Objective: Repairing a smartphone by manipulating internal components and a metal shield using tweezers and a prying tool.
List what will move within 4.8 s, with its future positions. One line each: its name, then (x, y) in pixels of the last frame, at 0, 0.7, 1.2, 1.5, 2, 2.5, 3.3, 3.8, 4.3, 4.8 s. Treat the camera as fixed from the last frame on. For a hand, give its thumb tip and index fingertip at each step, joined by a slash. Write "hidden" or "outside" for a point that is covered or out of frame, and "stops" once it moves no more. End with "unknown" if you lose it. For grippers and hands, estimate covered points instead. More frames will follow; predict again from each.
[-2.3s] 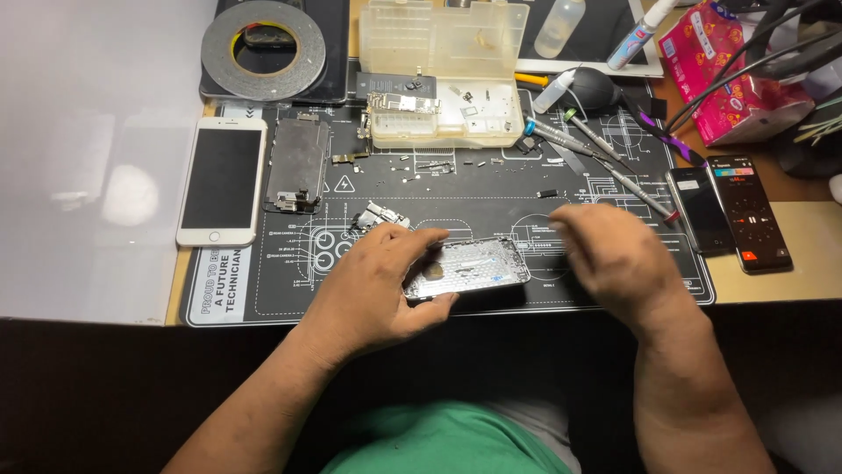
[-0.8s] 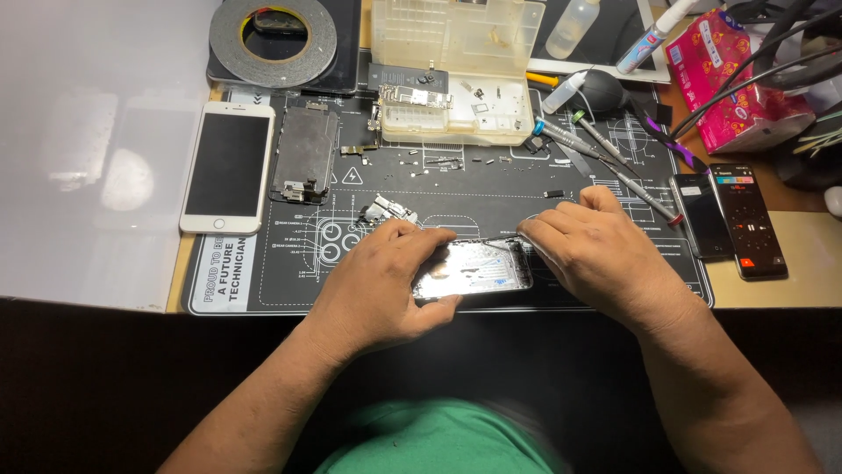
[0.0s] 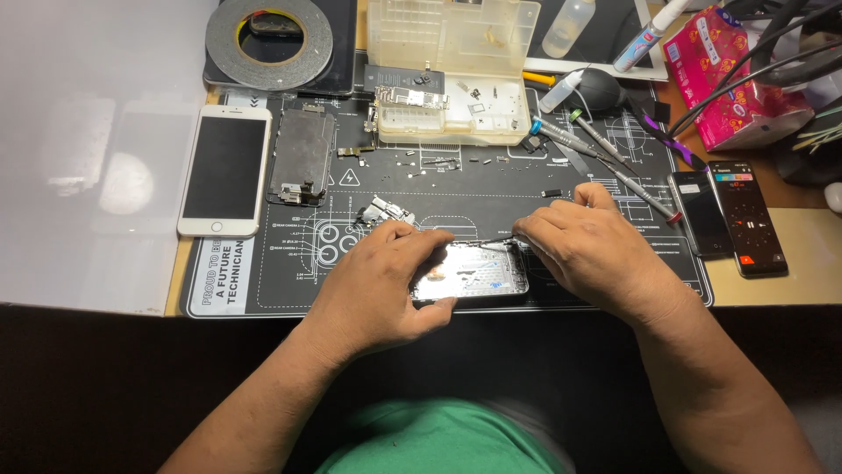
black tweezers: (510, 241) (491, 191) (513, 180) (620, 170) (618, 177) (549, 233) (556, 236) (556, 236) (565, 223) (556, 197)
tiny metal bracket: (476, 245) (453, 192) stops
left hand: (463, 305)/(442, 243) (452, 282)/(448, 243) (440, 270)/(437, 236) (458, 299)/(434, 208) (231, 371)/(174, 187) (282, 249)/(326, 293) (358, 229)/(358, 223) (447, 307)/(443, 242) (447, 299)/(436, 242) (450, 297)/(432, 248)
right hand: (532, 234)/(532, 241) (508, 185)/(506, 192) (528, 184)/(517, 181) (625, 185)/(629, 172) (608, 194)/(609, 192) (540, 238)/(542, 221) (633, 203)/(629, 185) (613, 209)/(606, 201) (561, 228)/(561, 222) (548, 196)/(547, 148)

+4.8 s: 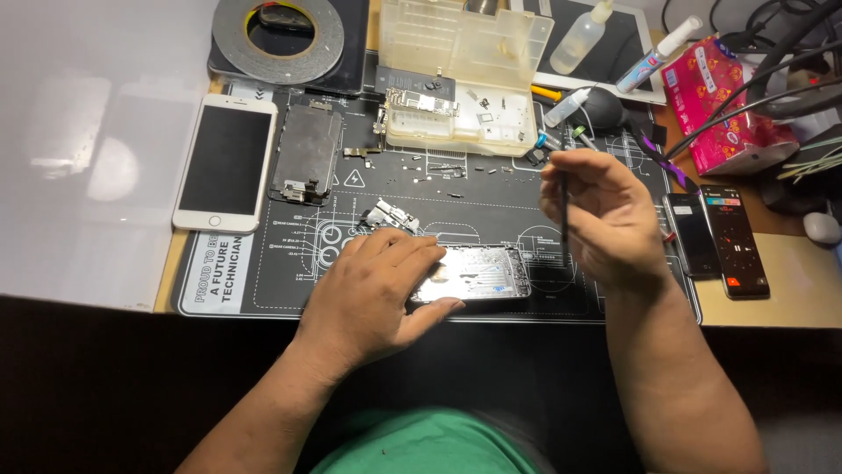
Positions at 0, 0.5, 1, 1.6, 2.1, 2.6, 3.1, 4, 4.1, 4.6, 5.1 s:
black tweezers: (564, 211) (515, 187) (526, 171) (545, 155) (540, 158) (542, 161) (545, 162) (542, 166) (540, 167) (553, 167) (557, 200)
tiny metal bracket: (455, 196) (454, 194) (460, 189) (493, 173) (491, 182) (484, 185) (483, 184) (487, 181) (486, 182) (478, 179) (475, 183)
left hand: (454, 305)/(439, 254) (455, 306)/(434, 270) (455, 308)/(433, 274) (472, 184)/(486, 147) (479, 188)/(480, 165) (482, 194)/(479, 192) (487, 189)/(488, 164) (483, 179)/(484, 180) (481, 180)/(482, 181) (479, 178)/(474, 182) (475, 178)/(460, 183)
right hand: (558, 209)/(559, 162) (493, 195)/(490, 184) (507, 180)/(500, 176) (545, 151)/(535, 148) (542, 150)/(527, 155) (539, 152)/(524, 163) (540, 153)/(525, 164) (547, 158)/(531, 160) (545, 159)/(529, 160) (552, 164)/(542, 159) (523, 197)/(528, 188)

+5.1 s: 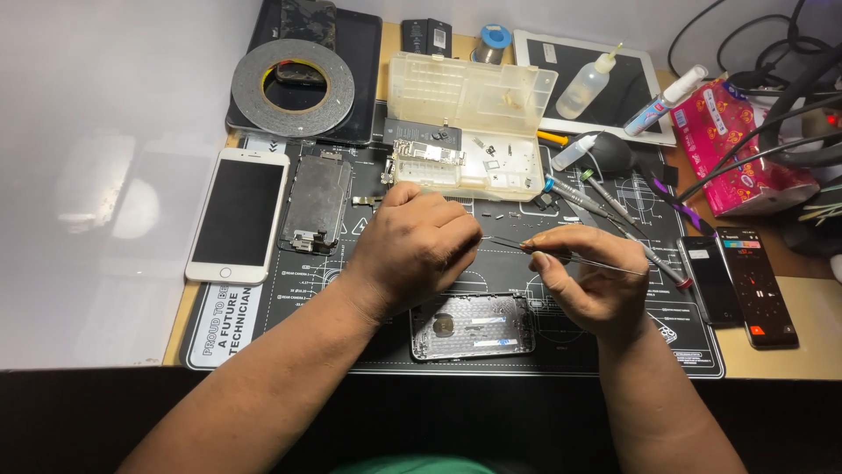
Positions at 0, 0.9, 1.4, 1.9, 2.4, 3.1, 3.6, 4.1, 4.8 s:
black tweezers: (566, 255) (559, 254) (578, 322) (546, 324) (552, 320) (569, 336) (507, 341) stops
left hand: (482, 232)/(467, 237) (478, 238)/(473, 234) (487, 253)/(476, 255) (482, 305)/(469, 302) (485, 305)/(476, 302) (464, 302)/(455, 306) (468, 307)/(461, 306) stops
right hand: (530, 252)/(536, 244) (533, 249)/(532, 248) (547, 319)/(544, 316) (527, 320)/(519, 314) (528, 315)/(521, 313) (551, 337)/(545, 322) (508, 352)/(502, 344) stops

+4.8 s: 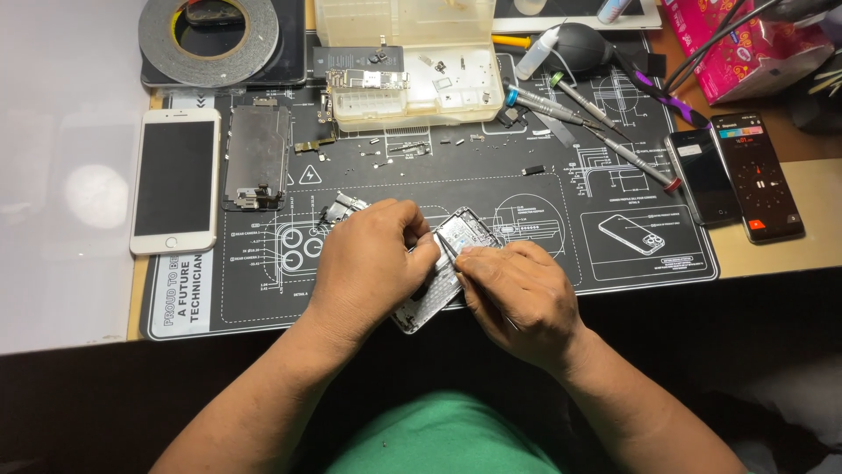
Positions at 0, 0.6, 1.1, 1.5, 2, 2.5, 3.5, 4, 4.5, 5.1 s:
black tweezers: (463, 270) (467, 267) (466, 270) (469, 270) (473, 273) (530, 270) (512, 216) stops
red-capped silver screwdriver: (637, 161) (637, 161) (637, 161) (637, 161) (637, 161) (637, 161) (637, 161) (618, 161) (604, 158) (560, 137)
right hand: (463, 274)/(454, 268) (466, 277)/(458, 267) (467, 275)/(457, 266) (468, 278)/(460, 269) (467, 273)/(458, 267) (504, 270)/(503, 256) (595, 184)/(577, 174) (633, 167)/(638, 169) (607, 172)/(603, 148) (524, 150)/(526, 104)

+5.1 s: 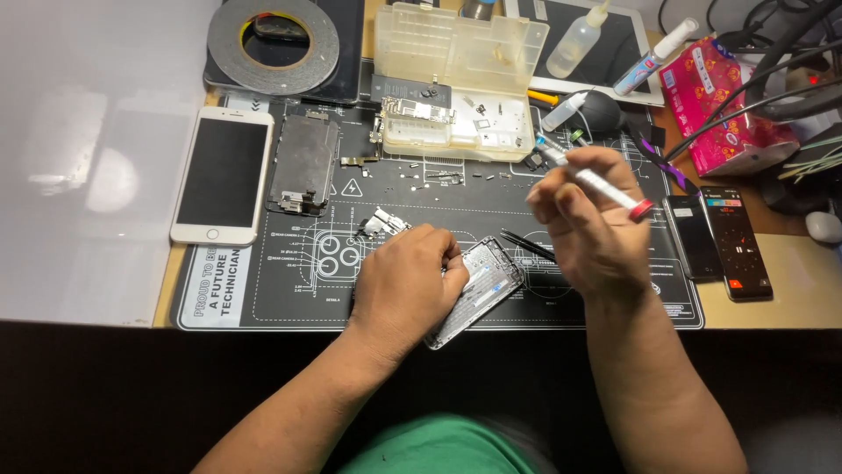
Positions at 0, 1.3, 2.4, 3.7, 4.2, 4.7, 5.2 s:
red-capped silver screwdriver: (601, 186) (574, 259) (570, 256) (568, 258) (577, 260) (596, 307) (591, 300)
left hand: (451, 259)/(450, 265) (454, 263)/(450, 264) (469, 266)/(473, 262) (470, 266)/(471, 262) (461, 254)/(462, 246) (464, 258)/(459, 260) (462, 257)/(460, 257)
right hand: (568, 192)/(573, 154) (542, 253)/(529, 246) (537, 256)/(521, 252) (534, 257)/(518, 254) (542, 260)/(533, 249) (545, 312)/(550, 297) (516, 310)/(524, 305)

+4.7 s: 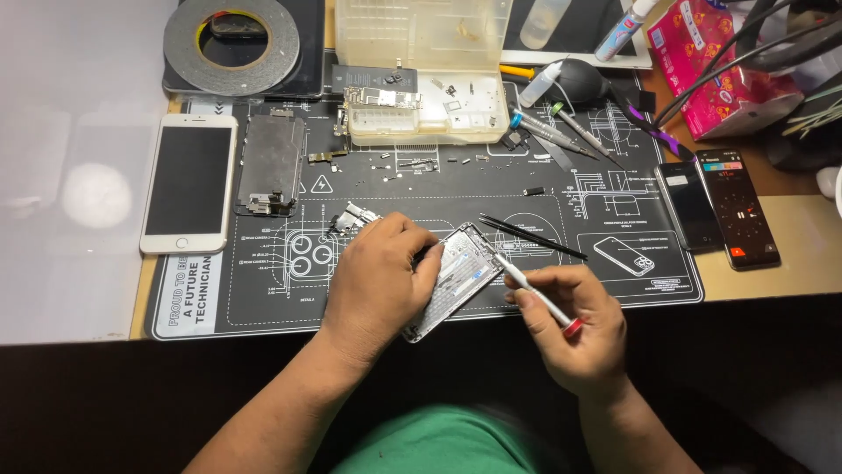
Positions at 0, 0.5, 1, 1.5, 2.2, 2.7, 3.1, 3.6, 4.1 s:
red-capped silver screwdriver: (537, 295) (498, 292) (495, 292) (492, 285) (497, 286) (487, 278) (488, 274) (488, 274) (448, 218)
left hand: (437, 248)/(434, 250) (436, 247)/(436, 247) (438, 245)/(438, 248) (439, 244)/(439, 247) (441, 246)/(439, 246) (441, 247)/(439, 246) (441, 247)/(439, 245) (433, 250)/(439, 243) (383, 229)/(401, 199)
right hand: (522, 298)/(527, 282) (492, 298)/(499, 293) (488, 295)/(494, 292) (490, 293)/(494, 284) (488, 291)/(499, 277) (491, 285)/(497, 288) (489, 282)/(493, 280) (487, 279)/(490, 274) (446, 220)/(453, 213)

